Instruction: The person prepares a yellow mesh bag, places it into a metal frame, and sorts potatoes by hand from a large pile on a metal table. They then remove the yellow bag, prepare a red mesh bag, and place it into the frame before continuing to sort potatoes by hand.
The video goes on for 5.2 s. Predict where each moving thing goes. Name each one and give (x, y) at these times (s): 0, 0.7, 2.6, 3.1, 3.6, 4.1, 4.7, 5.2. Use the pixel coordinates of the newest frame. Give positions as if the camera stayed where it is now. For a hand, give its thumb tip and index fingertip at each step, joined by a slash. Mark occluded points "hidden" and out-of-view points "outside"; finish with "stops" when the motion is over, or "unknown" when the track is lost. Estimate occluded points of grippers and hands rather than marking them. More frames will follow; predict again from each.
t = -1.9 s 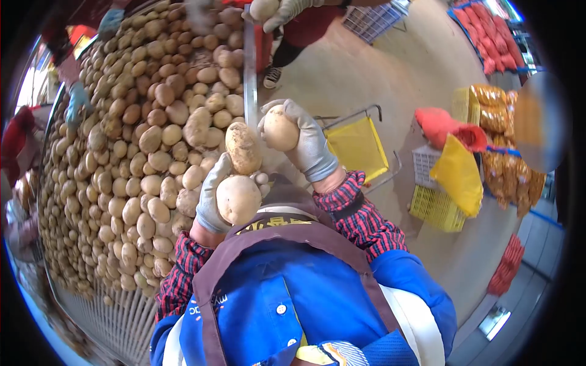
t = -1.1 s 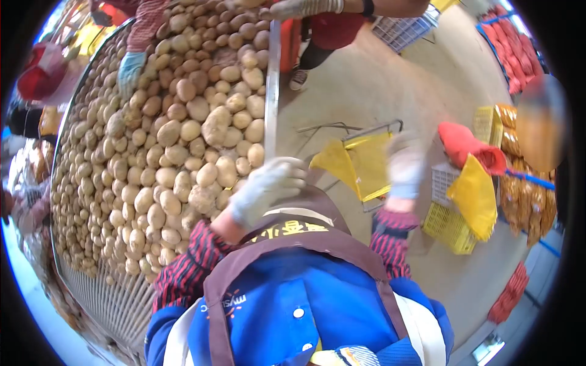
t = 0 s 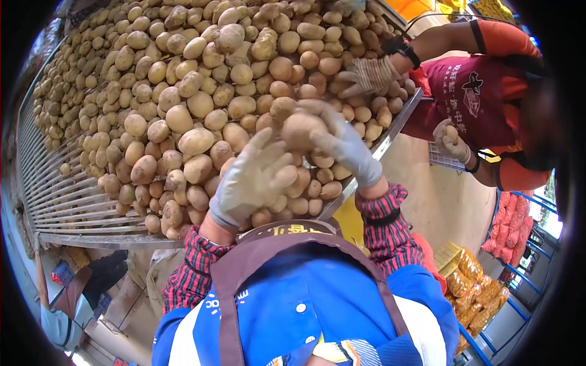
large tan potato: (304, 131) (196, 210) (189, 213) (160, 241) (155, 263) (167, 251) (320, 248) hidden
round blemished potato: hidden hidden (179, 180) (141, 217) (134, 243) (145, 228) (340, 220) hidden
oval yellow potato: hidden hidden (218, 152) (167, 211) (155, 234) (170, 219) (347, 241) hidden
round tan potato: hidden hidden hidden hidden (222, 148) (211, 181) (382, 231) hidden
left hand: (252, 146)/(275, 133) (177, 186)/(189, 192) (155, 185)/(186, 157) (185, 209)/(155, 199) (134, 246)/(132, 219) (135, 237)/(143, 207) (331, 209)/(355, 218) (385, 255)/(382, 255)
right hand: (305, 135)/(305, 104) (239, 119)/(237, 100) (215, 137)/(206, 131) (264, 170)/(260, 146) (233, 168)/(222, 155) (214, 190)/(195, 170) (404, 229)/(389, 217) (386, 250)/(376, 243)

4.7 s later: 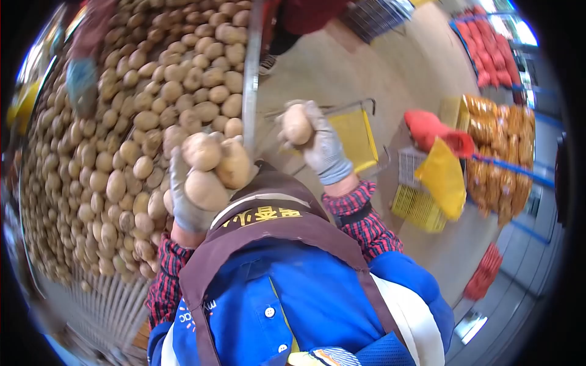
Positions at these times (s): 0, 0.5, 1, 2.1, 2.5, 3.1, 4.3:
oval yellow potato: hidden hidden (105, 187) hidden hidden (101, 254) (123, 239)
oval speckled potato: hidden hidden hidden (104, 229) (95, 233) (88, 240) (102, 210)
large pinkish potato: hidden hidden hidden hidden hidden (93, 227) (124, 199)
left hand: (180, 150)/(218, 136) (311, 144)/(322, 146) (134, 198)/(120, 189) (102, 193)/(102, 178) (96, 193)/(100, 179) (91, 252)/(84, 219) (87, 227)/(100, 183)
right hand: (314, 102)/(290, 104) (360, 141)/(348, 142) (168, 99)/(159, 90) (108, 194)/(88, 178) (111, 181)/(99, 168) (106, 195)/(93, 171) (147, 142)/(133, 122)

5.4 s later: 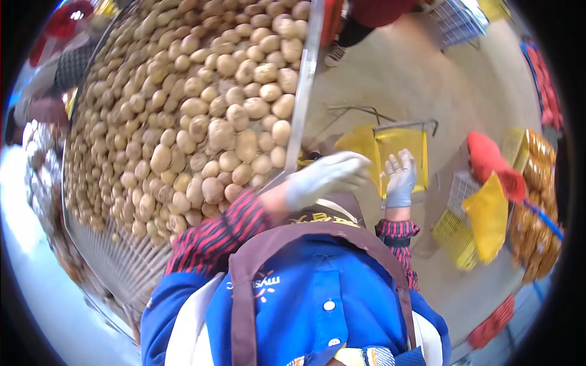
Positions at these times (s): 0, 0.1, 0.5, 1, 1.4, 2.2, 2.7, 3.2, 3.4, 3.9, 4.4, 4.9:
large oval pale potato: hidden hidden (154, 159) (135, 162) (168, 214) (162, 251) (168, 264) (153, 263) (159, 255) (353, 193) hidden hidden
round dusty potato: hidden hidden hidden hidden hidden (153, 235) (159, 252) (140, 251) (144, 235) (376, 162) hidden hidden
oval tan potato: hidden hidden hidden hidden hidden (145, 220) (162, 238) (144, 238) (157, 224) (389, 193) hidden hidden
small oval potato: hidden hidden hidden hidden hidden hidden hidden hidden (139, 168) (434, 189) hidden hidden
tapered pale potato: hidden hidden hidden hidden hidden hidden hidden hidden (143, 150) (447, 216) hidden hidden
left hand: (353, 164)/(365, 166) (280, 168)/(284, 153) (218, 193)/(198, 177) (136, 162)/(133, 150) (157, 201)/(164, 202) (149, 240)/(146, 217) (157, 256)/(156, 238) (143, 262)/(134, 243) (141, 245)/(139, 219) (370, 158)/(383, 157) (383, 176)/(391, 183) (230, 229)/(203, 208)
right hand: (403, 153)/(398, 147) (376, 139)/(378, 129) (216, 142)/(201, 133) (168, 123)/(160, 114) (190, 110)/(178, 106) (139, 216)/(131, 206) (139, 213)/(125, 211) (141, 199)/(133, 190) (129, 127)/(126, 153) (463, 202)/(443, 183) (418, 168)/(416, 159) (236, 157)/(211, 133)

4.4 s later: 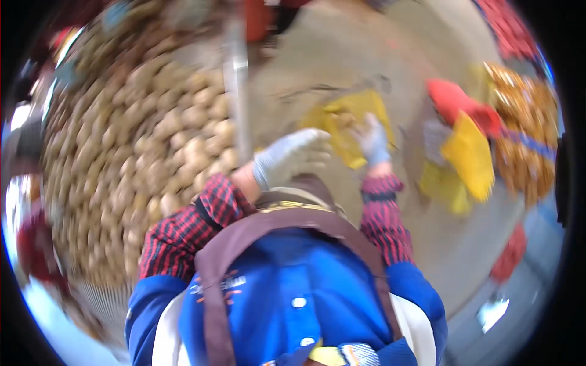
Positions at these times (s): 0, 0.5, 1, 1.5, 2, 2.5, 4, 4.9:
oval tan potato: hidden hidden hidden hidden hidden hidden (166, 285) (176, 292)
oval yellow potato: hidden hidden hidden hidden hidden hidden (153, 277) (165, 288)
left hand: (308, 133)/(323, 139) (202, 231)/(174, 218) (166, 203)/(144, 193) (169, 250)/(152, 255) (161, 229)/(143, 232) (168, 243)/(154, 246) (152, 285)/(143, 269) (167, 293)/(155, 282)
right hand: (357, 119)/(355, 113) (185, 163)/(158, 149) (172, 134)/(160, 119) (178, 208)/(156, 206) (154, 210)/(142, 210) (153, 192)/(138, 187) (133, 222)/(128, 216) (123, 250)/(120, 251)

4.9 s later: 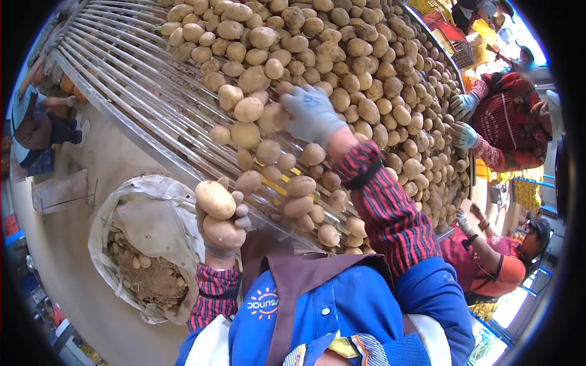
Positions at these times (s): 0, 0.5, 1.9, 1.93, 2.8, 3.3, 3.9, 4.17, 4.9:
oval tan potato: (223, 231) (230, 219) (387, 270) (390, 272) (402, 301) hidden hidden hidden hidden
oval yellow potato: (215, 199) (222, 186) (406, 254) (408, 257) hidden hidden hidden hidden hidden
large tan potato: (275, 118) (307, 130) (422, 278) (420, 284) hidden hidden hidden hidden hidden
left hand: (196, 194)/(221, 176) (205, 180)/(231, 164) (404, 245)/(413, 252) (407, 248)/(414, 255) (411, 300)/(406, 299) (397, 226)/(412, 202) (410, 135)/(418, 120) (417, 160)/(419, 146) (395, 160)/(406, 135)
right hand: (281, 116)/(279, 104) (305, 142)/(292, 124) (426, 285)/(426, 265) (424, 291)/(425, 272) (403, 310)/(408, 302) (410, 217)/(422, 204) (414, 192)/(419, 182) (420, 200)/(423, 191) (415, 206)/(421, 193)

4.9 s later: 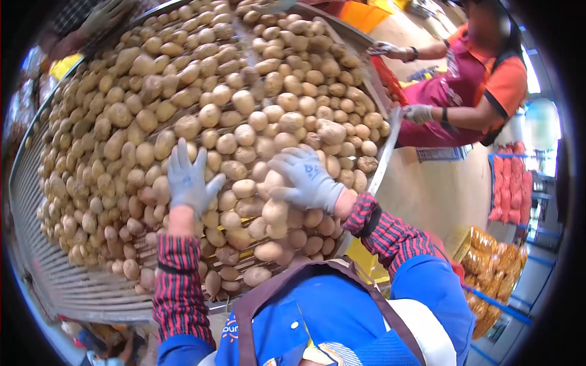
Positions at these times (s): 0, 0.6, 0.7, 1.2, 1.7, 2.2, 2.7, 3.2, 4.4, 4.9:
smooth oval pale potato: hidden hidden hidden hidden (309, 220) (284, 244) (212, 276) (182, 273) (231, 300) (161, 252)
knobbly pale potato: hidden hidden hidden hidden hidden hidden hidden hidden (218, 275) (143, 232)
left hand: (218, 177)/(201, 145) (294, 264)/(293, 240) (289, 262)/(291, 242) (277, 290)/(273, 270) (313, 252)/(309, 236) (266, 230)/(285, 213) (186, 270)/(203, 257) (162, 266)/(171, 261) (194, 286)/(217, 260) (142, 246)/(153, 214)
right hand: (272, 195)/(272, 169) (277, 205)/(279, 175) (294, 243)/(295, 218) (308, 267)/(315, 249) (311, 176)/(310, 154) (306, 215)/(300, 184) (240, 193)/(239, 179) (119, 160)/(106, 151) (161, 163)/(148, 155) (145, 196)/(130, 176)

